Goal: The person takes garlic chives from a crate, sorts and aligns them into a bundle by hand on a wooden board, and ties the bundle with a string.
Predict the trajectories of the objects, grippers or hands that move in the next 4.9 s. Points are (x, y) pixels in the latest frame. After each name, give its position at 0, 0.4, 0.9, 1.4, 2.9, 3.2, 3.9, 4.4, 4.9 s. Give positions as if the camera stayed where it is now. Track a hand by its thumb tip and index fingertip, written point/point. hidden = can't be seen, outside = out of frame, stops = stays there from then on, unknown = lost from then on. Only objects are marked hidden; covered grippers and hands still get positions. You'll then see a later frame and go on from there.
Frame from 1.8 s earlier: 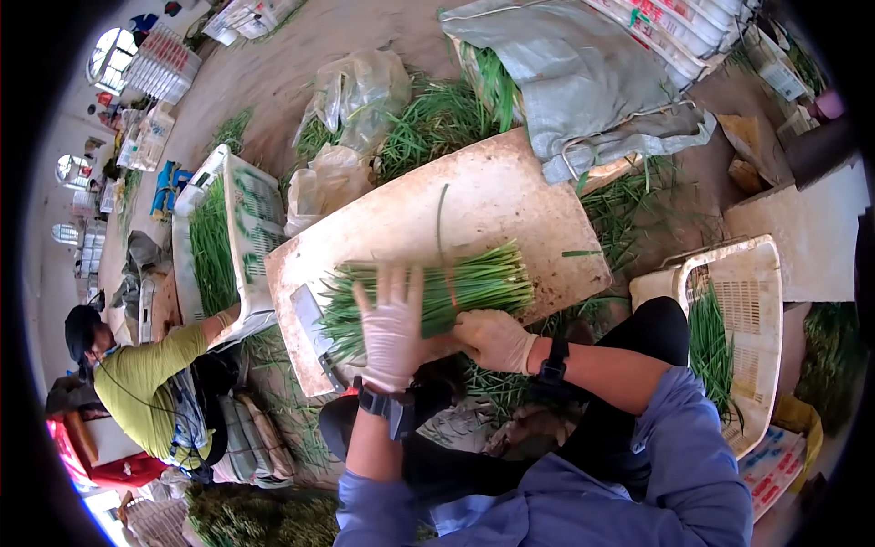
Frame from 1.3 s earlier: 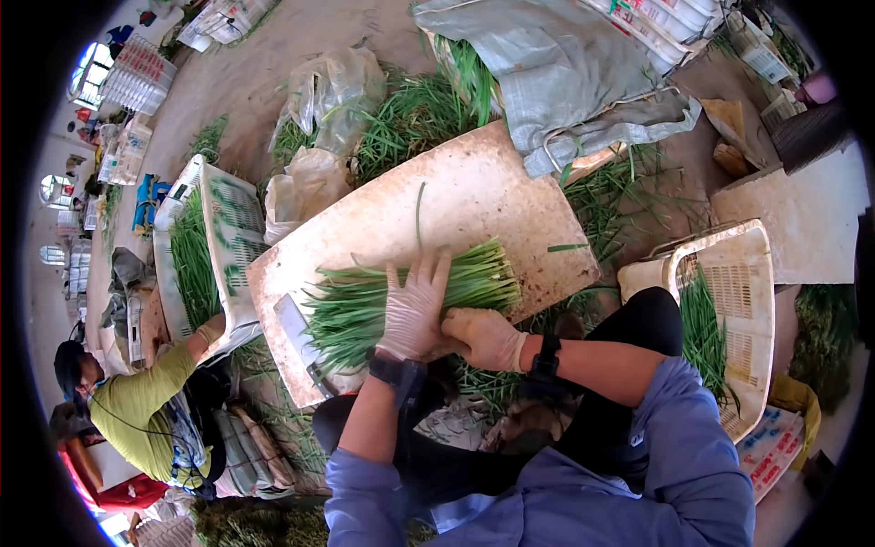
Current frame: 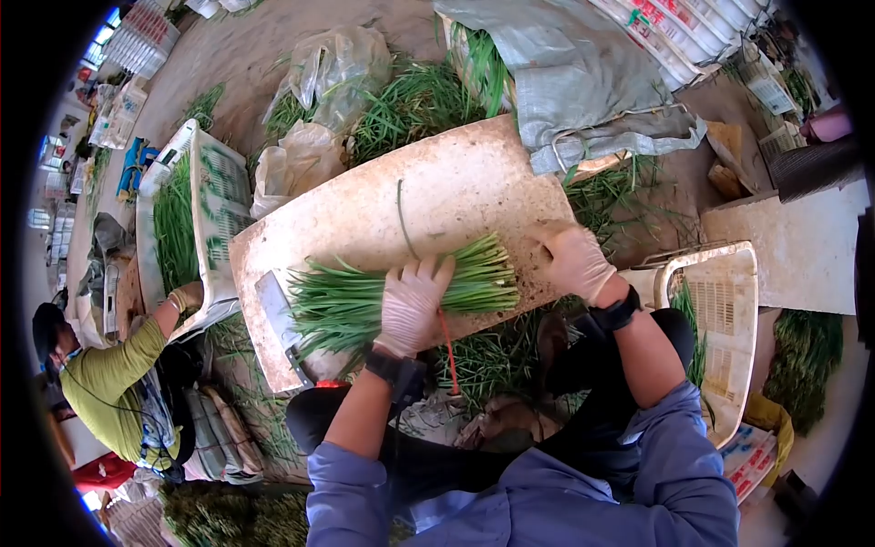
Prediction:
bundle of garlic chives: (403, 295) (403, 296) (405, 297) (404, 297) (397, 294) (396, 292) (396, 290) (396, 291) (385, 292)
red string: (447, 342) (447, 342) (447, 342) (447, 342) (447, 342) (447, 342) (447, 342) (418, 283) (429, 292)
left hand: (438, 300)/(448, 255) (440, 306)/(449, 248) (435, 306)/(456, 257) (435, 303)/(459, 264) (468, 315)/(455, 264) (464, 313)/(454, 263) (432, 295)/(449, 258) (433, 308)/(438, 252) (438, 303)/(428, 236)
right hand: (536, 247)/(527, 232) (508, 285)/(510, 274) (526, 275)/(527, 265) (538, 276)/(532, 273) (539, 252)/(541, 250) (508, 255)/(491, 252) (521, 262)/(520, 255) (527, 221)/(522, 196) (470, 309)/(447, 238)

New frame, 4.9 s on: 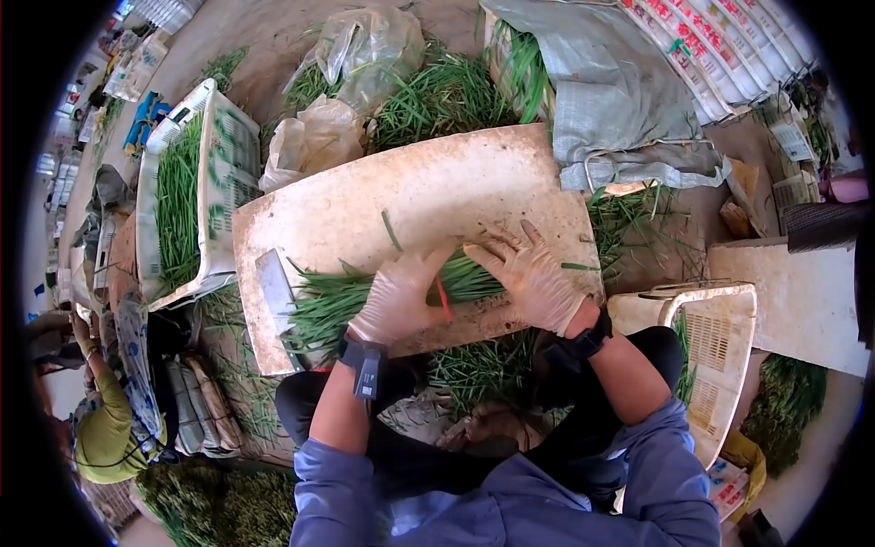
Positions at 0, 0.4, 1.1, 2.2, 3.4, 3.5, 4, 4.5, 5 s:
bundle of garlic chives: (399, 293) (399, 294) (388, 296) (376, 310) (390, 291) (392, 300) (415, 292) (396, 304) (402, 299)
red string: (443, 297) (452, 313) (435, 284) (403, 358) (387, 395) (393, 389) (425, 359) (437, 396) (412, 445)
left hand: (453, 310)/(452, 240) (449, 304)/(458, 245) (447, 312)/(430, 252) (450, 327)/(438, 300) (452, 298)/(456, 287) (447, 301)/(453, 286) (451, 302)/(462, 278) (454, 311)/(461, 286) (454, 310)/(453, 260)
right hand: (485, 320)/(472, 245) (500, 310)/(488, 235) (470, 315)/(458, 243) (435, 341)/(451, 350) (427, 348)/(445, 353) (421, 351)/(438, 353) (425, 362)/(446, 362) (495, 314)/(465, 249) (580, 279)/(584, 248)

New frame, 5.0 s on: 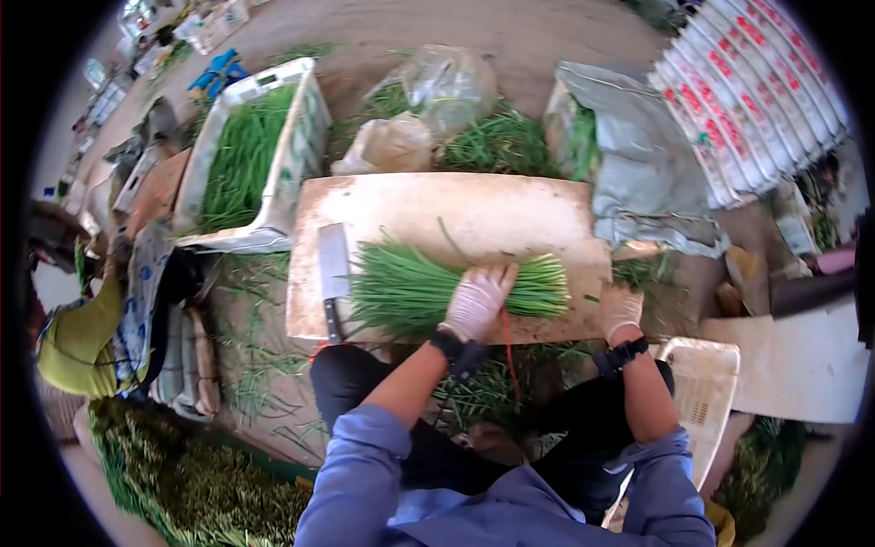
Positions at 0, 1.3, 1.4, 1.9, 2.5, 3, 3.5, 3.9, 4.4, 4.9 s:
bundle of garlic chives: (461, 289) (460, 294) (459, 293) (460, 294) (460, 294) (464, 301) (521, 420) (507, 438) (490, 449) (480, 441)
red string: (509, 342) (509, 342) (509, 342) (509, 342) (509, 342) (535, 398) outside outside outside outside
left hand: (501, 308)/(513, 264) (500, 310)/(523, 284) (499, 307)/(523, 284) (499, 309)/(522, 286) (500, 312)/(523, 287) (502, 330)/(521, 286) (506, 430)/(520, 369) (506, 434)/(506, 387) (477, 448)/(504, 399) (464, 441)/(495, 399)
right hand: (599, 306)/(605, 284) (572, 265)/(567, 264) (562, 256)/(561, 256) (545, 270)/(549, 265) (557, 286)/(545, 278) (566, 349)/(560, 347) (553, 424)/(560, 336) (503, 443)/(553, 369) (526, 408)/(531, 366) (550, 392)/(566, 335)

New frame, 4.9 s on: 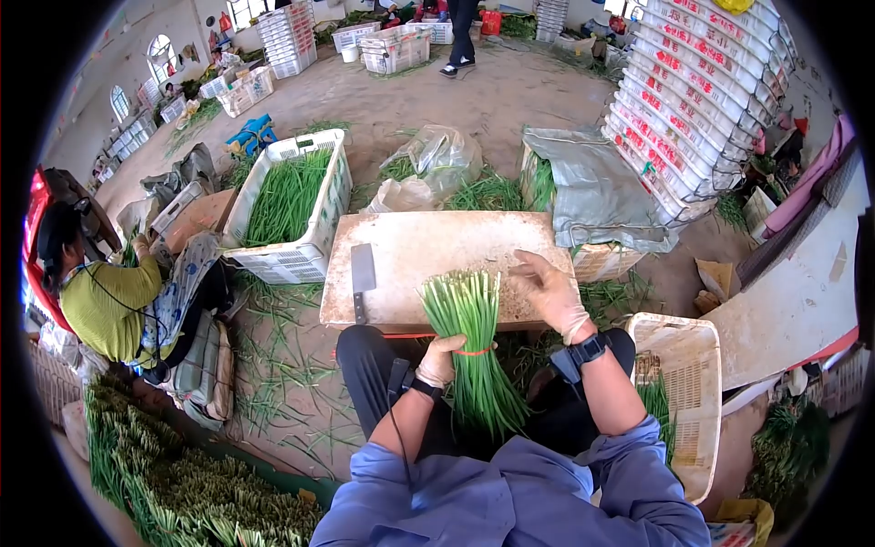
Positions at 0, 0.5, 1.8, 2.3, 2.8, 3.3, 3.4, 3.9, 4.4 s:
left hand: (461, 338)/(482, 320) (475, 331)/(476, 311) (480, 339)/(482, 318) (487, 337)/(482, 316) (488, 325)/(481, 307) (469, 323)/(466, 295) (470, 324)/(465, 295) (493, 334)/(485, 305) (490, 333)/(469, 300)
right hand: (513, 286)/(518, 253) (472, 306)/(465, 295) (478, 298)/(478, 290) (477, 267)/(480, 266) (465, 290)/(462, 284) (478, 276)/(474, 259) (478, 290)/(473, 270) (461, 327)/(460, 287) (528, 274)/(516, 286)

